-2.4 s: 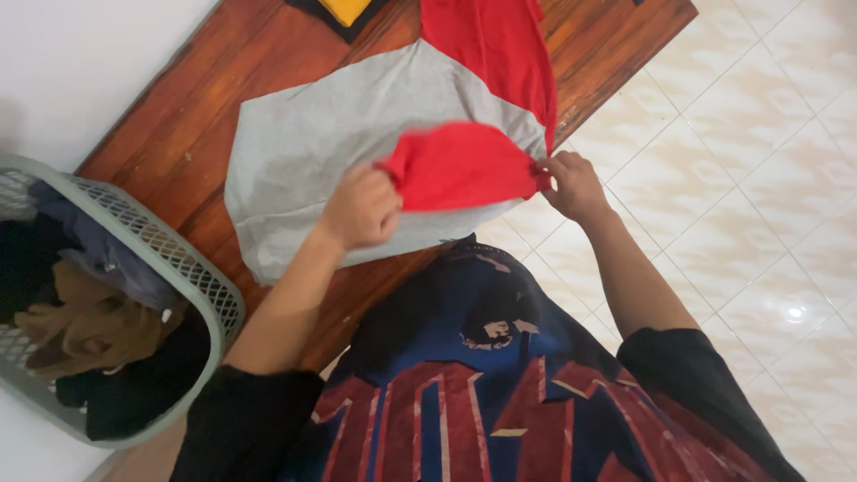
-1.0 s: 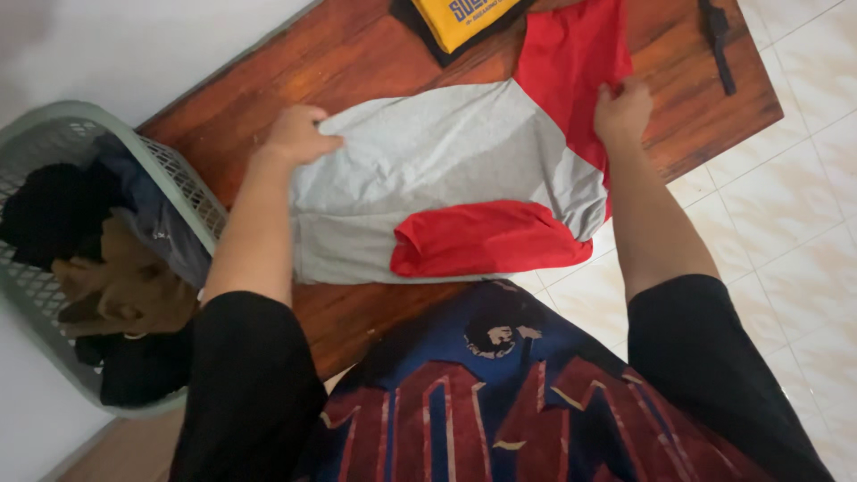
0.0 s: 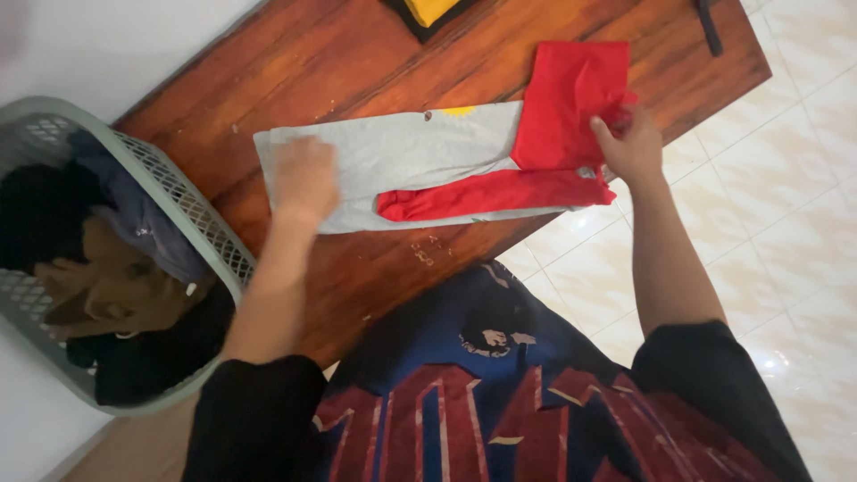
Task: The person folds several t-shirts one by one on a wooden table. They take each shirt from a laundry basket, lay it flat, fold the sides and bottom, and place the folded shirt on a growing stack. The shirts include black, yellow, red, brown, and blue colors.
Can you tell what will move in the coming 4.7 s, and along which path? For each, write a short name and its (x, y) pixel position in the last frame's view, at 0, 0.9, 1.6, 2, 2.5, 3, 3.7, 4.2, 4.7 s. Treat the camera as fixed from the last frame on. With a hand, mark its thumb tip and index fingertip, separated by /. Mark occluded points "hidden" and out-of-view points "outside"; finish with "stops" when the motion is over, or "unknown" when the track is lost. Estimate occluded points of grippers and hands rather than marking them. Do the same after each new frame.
gray t-shirt with red sleeves: (442, 163) (440, 166) (428, 164) (436, 170) (433, 165) (433, 166) (438, 169) (460, 151) (491, 136)
left hand: (334, 169)/(330, 159) (448, 226)/(441, 173) (456, 210)/(467, 191) (498, 260)/(493, 252) (393, 132)/(390, 129) (389, 184)/(353, 132) (317, 194)/(255, 186) (329, 165)/(323, 134) (442, 152)/(445, 137)
right hand: (596, 124)/(620, 109) (579, 124)/(593, 111) (562, 193)/(551, 157) (581, 191)/(573, 154) (588, 125)/(584, 117) (512, 166)/(523, 132) (483, 206)/(485, 163) (420, 219)/(424, 173) (466, 216)/(482, 172)

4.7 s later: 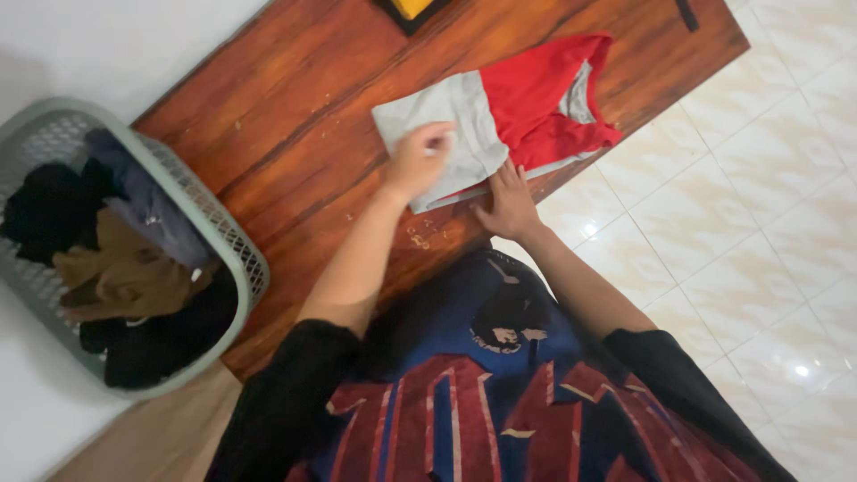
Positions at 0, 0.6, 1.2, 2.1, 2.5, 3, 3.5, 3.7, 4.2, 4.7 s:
gray t-shirt with red sleeves: (498, 123) (498, 124) (506, 123) (491, 126) (461, 126) (455, 145) (460, 122) (460, 23) outside outside
left hand: (450, 140)/(453, 125) (420, 161)/(417, 155) (508, 117)/(502, 78) (473, 180)/(500, 165) (414, 171)/(416, 154) (416, 164)/(384, 147) (427, 122)/(424, 100) (424, 44)/(413, 14) (409, 8)/outside (317, 198)/(279, 169)
right hand: (475, 205)/(489, 159) (472, 178)/(472, 134) (600, 140)/(540, 119) (533, 147)/(534, 123) (566, 170)/(560, 157) (493, 150)/(506, 136) (496, 120)/(493, 97) (513, 13)/outside (456, 3)/outside (396, 196)/(379, 165)

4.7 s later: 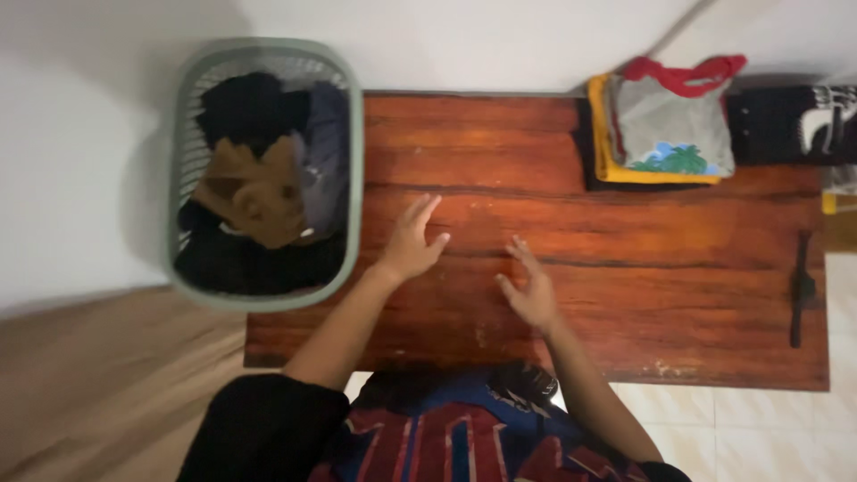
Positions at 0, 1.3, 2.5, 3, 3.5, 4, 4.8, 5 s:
brown t-shirt: (254, 191) (389, 224) (541, 269) (579, 321) (725, 402) (648, 373) (578, 283) (571, 266)
left hand: (445, 234)/(436, 194) (348, 198)/(328, 188) (485, 133)/(490, 134) (604, 304)/(665, 307) (555, 379)/(570, 276) (498, 295)/(496, 269) (515, 263)/(528, 239) (467, 344)/(495, 315)
right hand: (501, 275)/(506, 244) (508, 352)/(532, 315) (644, 418)/(662, 410) (629, 352)/(587, 308) outside/(823, 391) outside/(851, 402) (688, 314)/(692, 300) (592, 380)/(656, 376)

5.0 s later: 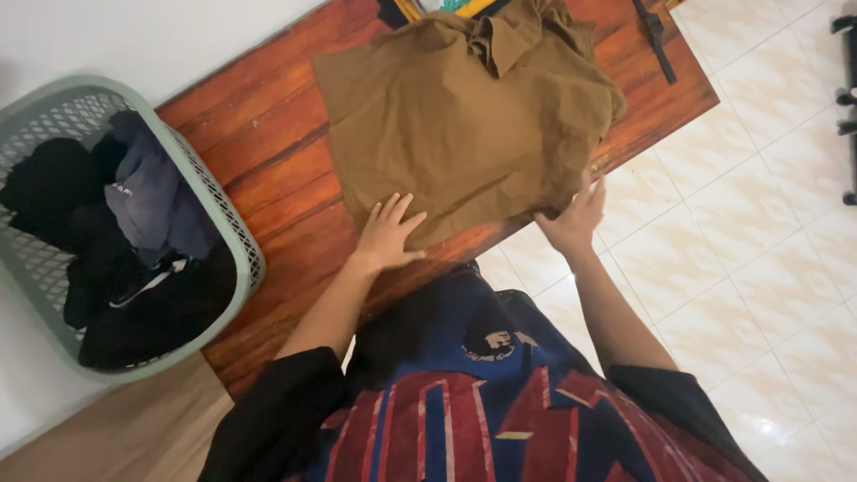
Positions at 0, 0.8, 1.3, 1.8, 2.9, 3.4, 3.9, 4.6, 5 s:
brown t-shirt: (462, 127) (442, 179) (449, 186) (520, 77) (479, 143) (446, 182) (446, 159) stops
left hand: (415, 252)/(423, 213) (336, 274)/(354, 270) (365, 263)/(354, 244) (248, 133)/(267, 82) (297, 232)/(308, 211) (321, 281)/(334, 275) (305, 215)/(285, 184) (297, 230)/(290, 226) (311, 228)/(290, 222)
right hand: (539, 214)/(585, 176) (602, 258)/(590, 257) (647, 227)/(632, 214) (802, 116)/(840, 98) (633, 226)/(650, 227) (599, 275)/(593, 275) (591, 142)/(601, 111) (600, 191)/(602, 185) (592, 186)/(600, 185)

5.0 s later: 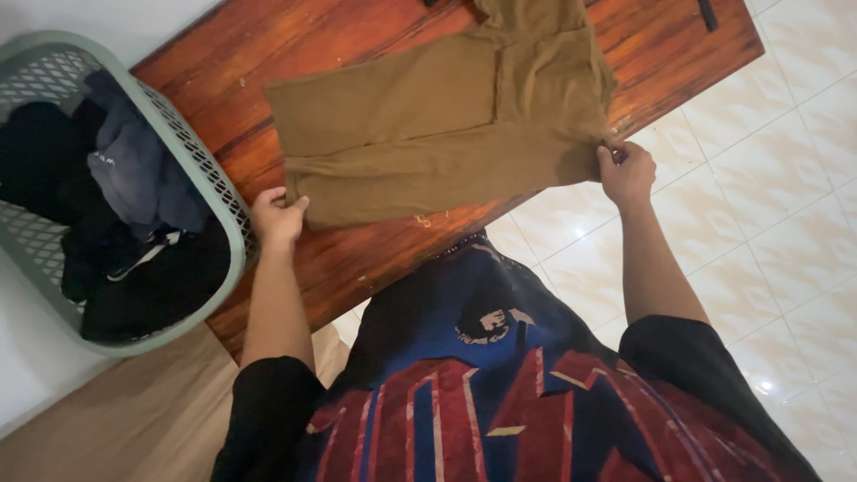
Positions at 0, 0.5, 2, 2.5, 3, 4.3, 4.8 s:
brown t-shirt: (449, 123) (446, 131) (446, 131) (450, 120) (460, 93) (441, 130) (505, 110)
left hand: (304, 196)/(283, 190) (302, 224)/(288, 214) (389, 216)/(385, 182) (366, 115)/(360, 92) (307, 37)/(314, 32) (310, 154)/(264, 129) (360, 192)/(324, 155)
right hand: (604, 150)/(613, 148) (602, 175)/(617, 161) (527, 163)/(540, 126) (544, 60)/(567, 37) outside (510, 153)/(531, 123) (579, 92)/(586, 51)

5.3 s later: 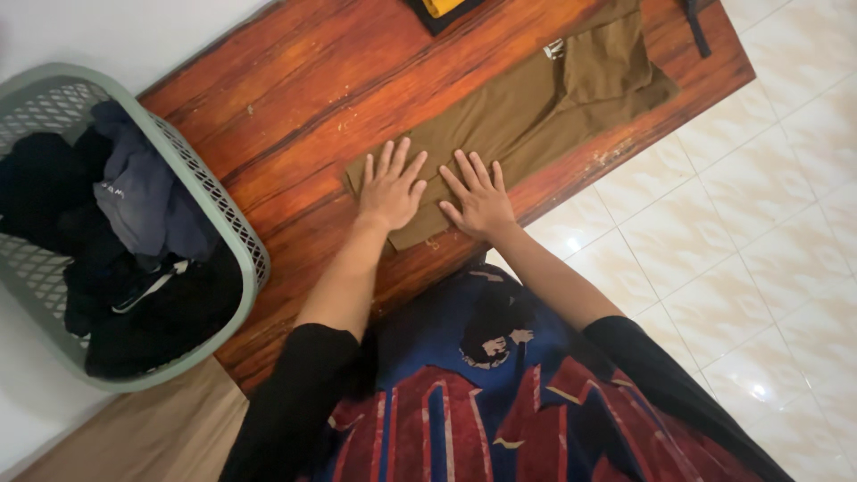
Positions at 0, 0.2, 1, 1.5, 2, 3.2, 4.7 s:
brown t-shirt: (516, 127) (515, 127) (507, 131) (540, 92) (533, 104) (538, 116) (508, 132)
left hand: (423, 181)/(421, 150) (392, 172)/(388, 142) (378, 204)/(386, 195) (456, 97)/(458, 86) (450, 167)/(437, 160) (503, 169)/(516, 140) (475, 162)/(469, 119)
right hand: (441, 204)/(443, 165) (445, 211)/(447, 171) (438, 274)/(420, 216) (505, 166)/(501, 157) (533, 170)/(527, 176) (510, 177)/(523, 137) (553, 153)/(552, 145)

